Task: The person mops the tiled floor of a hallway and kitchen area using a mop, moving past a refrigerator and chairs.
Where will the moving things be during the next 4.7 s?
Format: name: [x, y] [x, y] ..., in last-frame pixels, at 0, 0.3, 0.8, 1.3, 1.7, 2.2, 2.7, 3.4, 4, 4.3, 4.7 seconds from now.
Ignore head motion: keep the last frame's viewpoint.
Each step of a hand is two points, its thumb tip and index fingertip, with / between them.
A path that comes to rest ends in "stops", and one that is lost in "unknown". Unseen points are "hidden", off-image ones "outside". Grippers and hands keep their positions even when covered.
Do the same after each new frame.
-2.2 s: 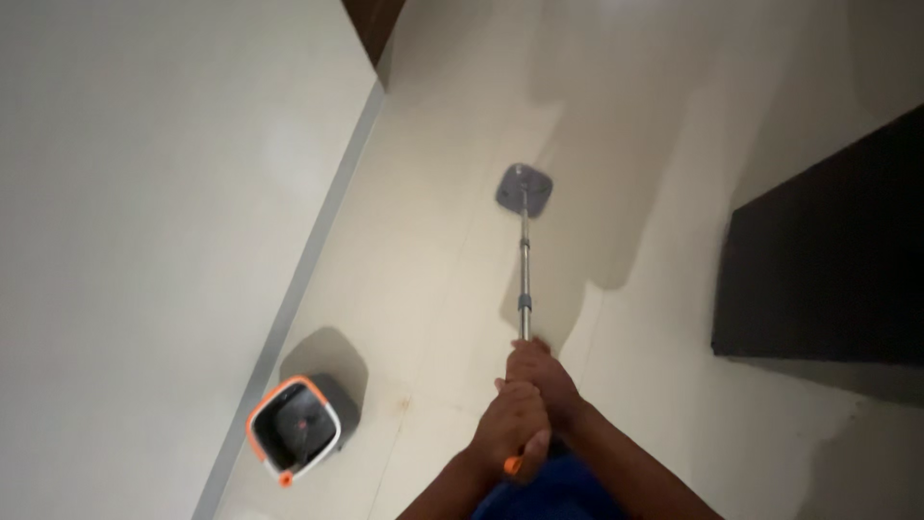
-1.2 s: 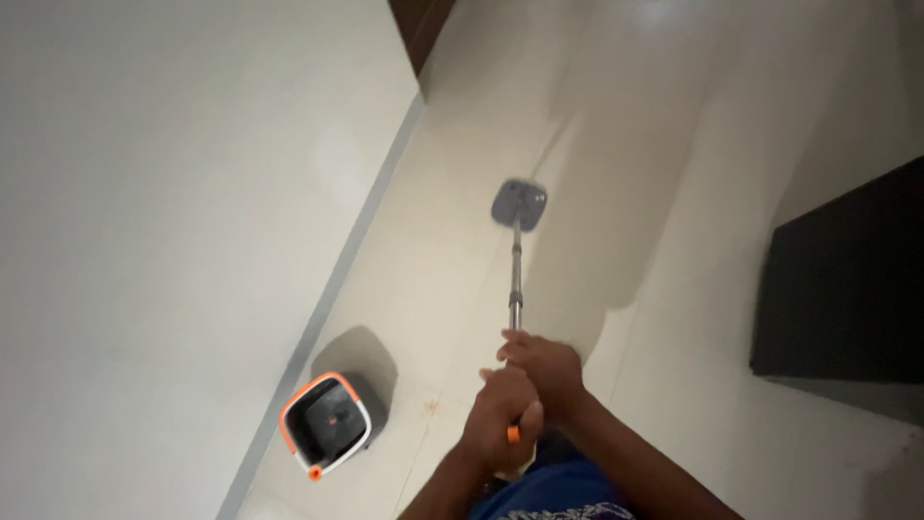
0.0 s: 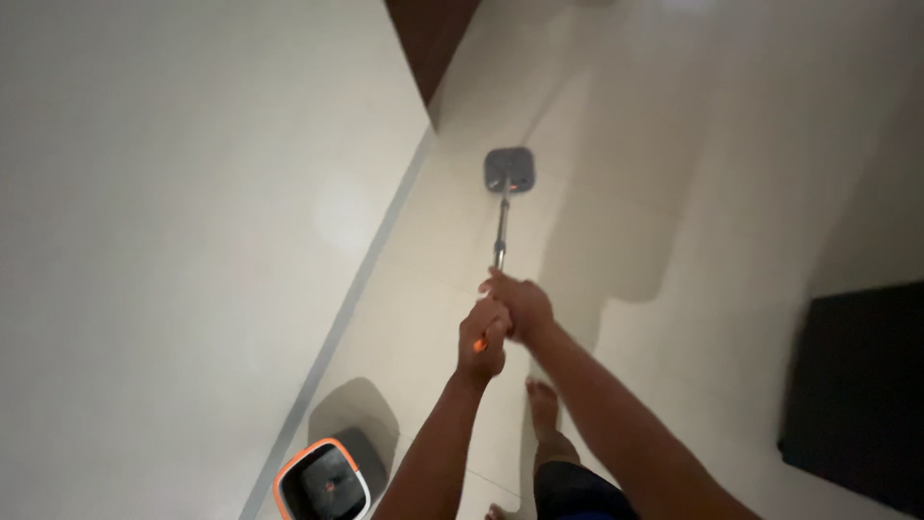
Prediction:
flat mop with gray head and metal handle: [502, 230] [501, 227] [486, 240] [487, 235] [481, 217] [492, 229] [494, 248] [492, 244] [496, 236] [507, 240] [501, 248]
left hand: [497, 317]/[500, 329] [500, 316]/[503, 327] [513, 330]/[512, 337] [503, 337]/[500, 343] [479, 319]/[486, 323] [497, 313]/[501, 325] [528, 341]/[525, 347] [520, 360]/[518, 364] [490, 340]/[496, 349] [487, 341]/[492, 351] [489, 348]/[497, 355]
right hand: [487, 311]/[484, 299] [476, 305]/[486, 288] [484, 334]/[484, 324] [481, 321]/[474, 292] [466, 301]/[469, 290] [477, 310]/[479, 292] [492, 324]/[494, 319] [491, 337]/[490, 325] [481, 328]/[477, 308] [476, 304]/[477, 291] [482, 309]/[479, 305]

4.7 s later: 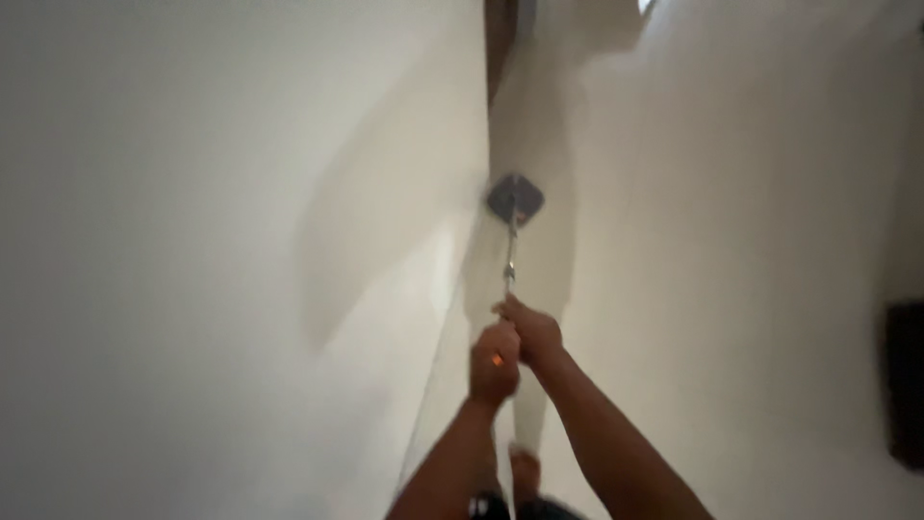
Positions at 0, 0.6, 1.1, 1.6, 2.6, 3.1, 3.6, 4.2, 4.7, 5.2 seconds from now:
flat mop with gray head and metal handle: [513, 254] [520, 268] [519, 263] [523, 263] [526, 285] [528, 272] [538, 266] [553, 323] [568, 311] [564, 333]
left hand: [509, 340]/[516, 347] [524, 347]/[529, 353] [524, 346]/[527, 351] [520, 348]/[524, 355] [521, 371]/[518, 378] [525, 352]/[521, 365] [537, 351]/[540, 361] [577, 406]/[577, 420] [565, 410]/[564, 406] [579, 420]/[561, 431]
right hand: [499, 316]/[496, 315] [514, 350]/[509, 330] [513, 346]/[510, 330] [506, 344]/[509, 331] [492, 367]/[499, 356] [502, 361]/[498, 348] [518, 342]/[518, 320] [537, 387]/[547, 386] [528, 387]/[543, 394] [535, 387]/[547, 398]

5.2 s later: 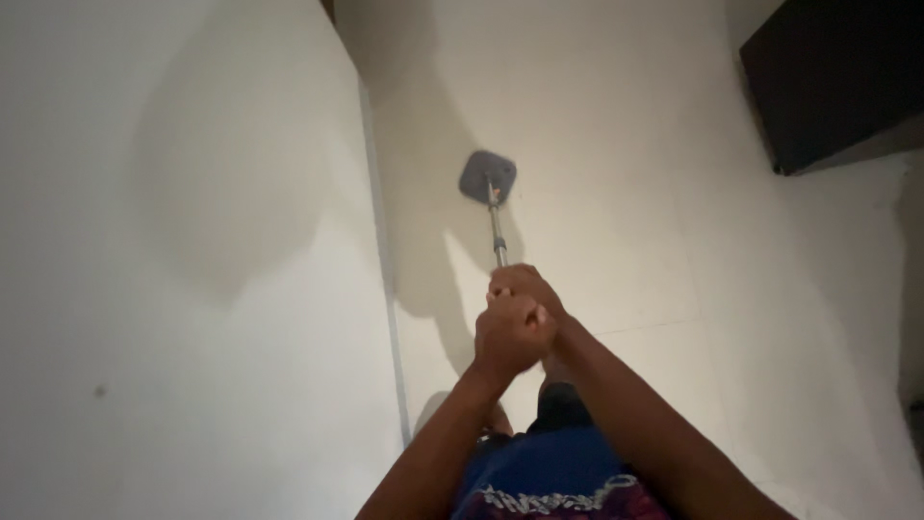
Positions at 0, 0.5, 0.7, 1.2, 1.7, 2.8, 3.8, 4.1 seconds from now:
flat mop with gray head and metal handle: [497, 228] [489, 229] [489, 229] [505, 221] [532, 232] [545, 155] [538, 209] [559, 190]
left hand: [539, 308]/[526, 325] [534, 306]/[524, 320] [519, 304]/[512, 322] [539, 300]/[529, 318] [536, 308]/[523, 328] [542, 253]/[533, 268] [542, 305]/[523, 315] [552, 274]/[535, 288]
right hand: [489, 291]/[503, 295] [500, 299]/[496, 272] [497, 312]/[490, 278] [494, 307]/[505, 303] [503, 320]/[510, 316] [519, 244]/[513, 233] [502, 291]/[510, 289] [524, 259]/[532, 267]

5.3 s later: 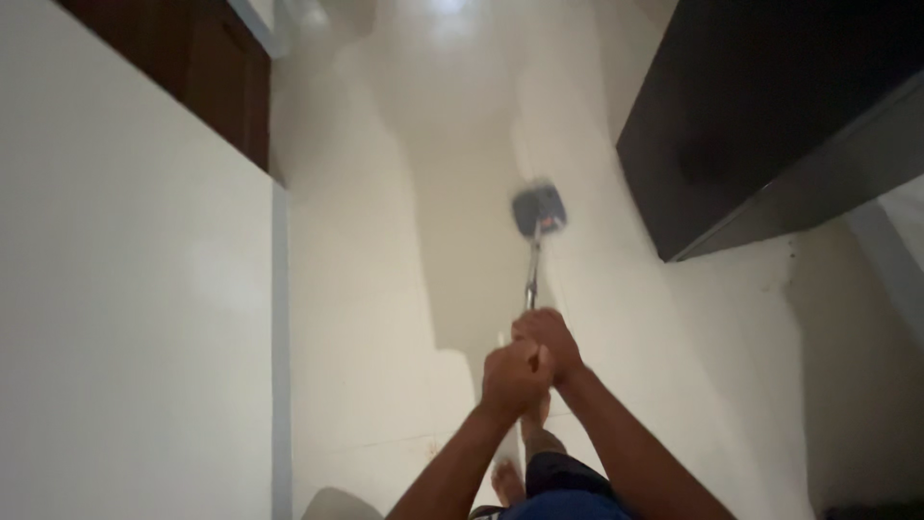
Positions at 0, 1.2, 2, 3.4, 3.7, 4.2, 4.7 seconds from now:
flat mop with gray head and metal handle: [533, 269] [541, 230] [555, 228] [526, 182] [532, 192] [528, 257] [525, 269]
left hand: [546, 348]/[535, 365] [573, 303]/[571, 305] [601, 321]/[596, 311] [595, 243]/[591, 246] [592, 277]/[584, 257] [590, 337]/[587, 344] [571, 356]/[568, 367]
right hand: [511, 344]/[523, 343] [546, 298]/[533, 288] [571, 300]/[555, 294] [552, 233]/[541, 245] [548, 251]/[545, 262] [531, 336]/[544, 338] [531, 364]/[540, 357]

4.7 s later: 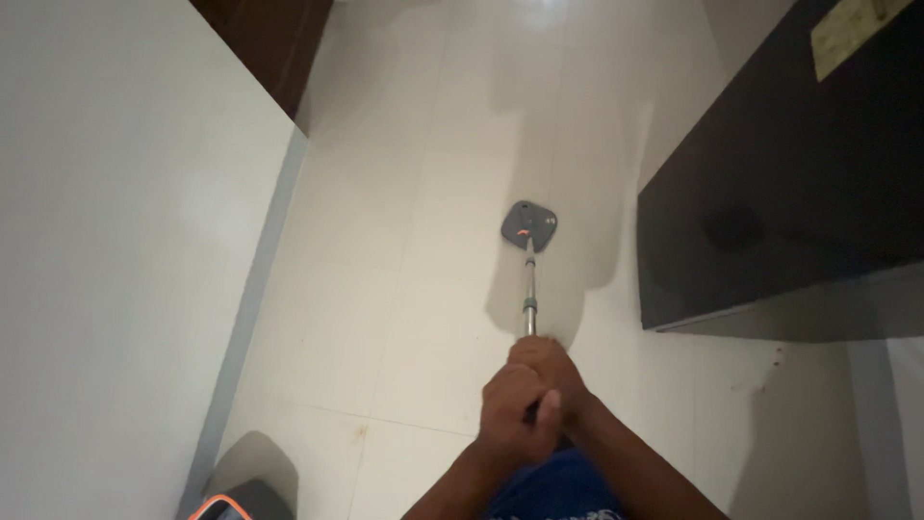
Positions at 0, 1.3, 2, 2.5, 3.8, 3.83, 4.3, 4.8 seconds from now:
flat mop with gray head and metal handle: [530, 283] [519, 282] [512, 275] [506, 223] [506, 236] [504, 231] [496, 194] [519, 228]
left hand: [552, 389]/[545, 398] [529, 364]/[519, 387] [506, 360]/[506, 383] [502, 295]/[497, 308] [523, 348]/[515, 355] [523, 340]/[515, 347] [509, 273]/[506, 284] [523, 333]/[519, 339]
right hand: [506, 381]/[518, 376] [475, 358]/[505, 359] [471, 350]/[492, 354] [471, 291]/[487, 292] [473, 335]/[488, 337] [473, 328]/[488, 330] [471, 277]/[482, 257] [474, 327]/[497, 327]

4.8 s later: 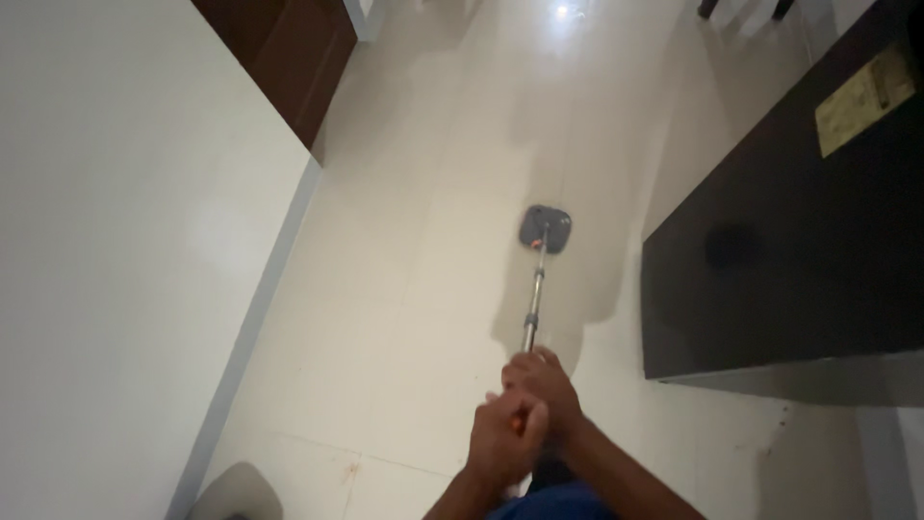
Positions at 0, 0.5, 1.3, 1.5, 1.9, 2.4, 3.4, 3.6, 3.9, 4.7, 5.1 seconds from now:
flat mop with gray head and metal handle: [536, 295] [541, 279] [564, 207] [533, 237] [481, 302] [462, 328] [450, 293] [442, 319] [430, 350] [423, 315] [423, 306]
left hand: [541, 407]/[537, 412] [552, 407]/[543, 410] [579, 293]/[571, 297] [560, 317]/[555, 319] [528, 392]/[517, 391] [523, 426]/[515, 434] [484, 378]/[480, 383] [480, 398]/[475, 404] [493, 442]/[486, 447] [484, 401]/[474, 404] [468, 382]/[463, 384]
right hand: [489, 396]/[513, 396] [507, 375]/[514, 365] [525, 280]/[540, 275] [499, 323]/[522, 311] [464, 408]/[482, 385] [467, 423]/[475, 412] [461, 369]/[455, 348] [449, 400]/[451, 378] [450, 455]/[449, 433] [434, 397]/[438, 381] [434, 373]/[435, 350]

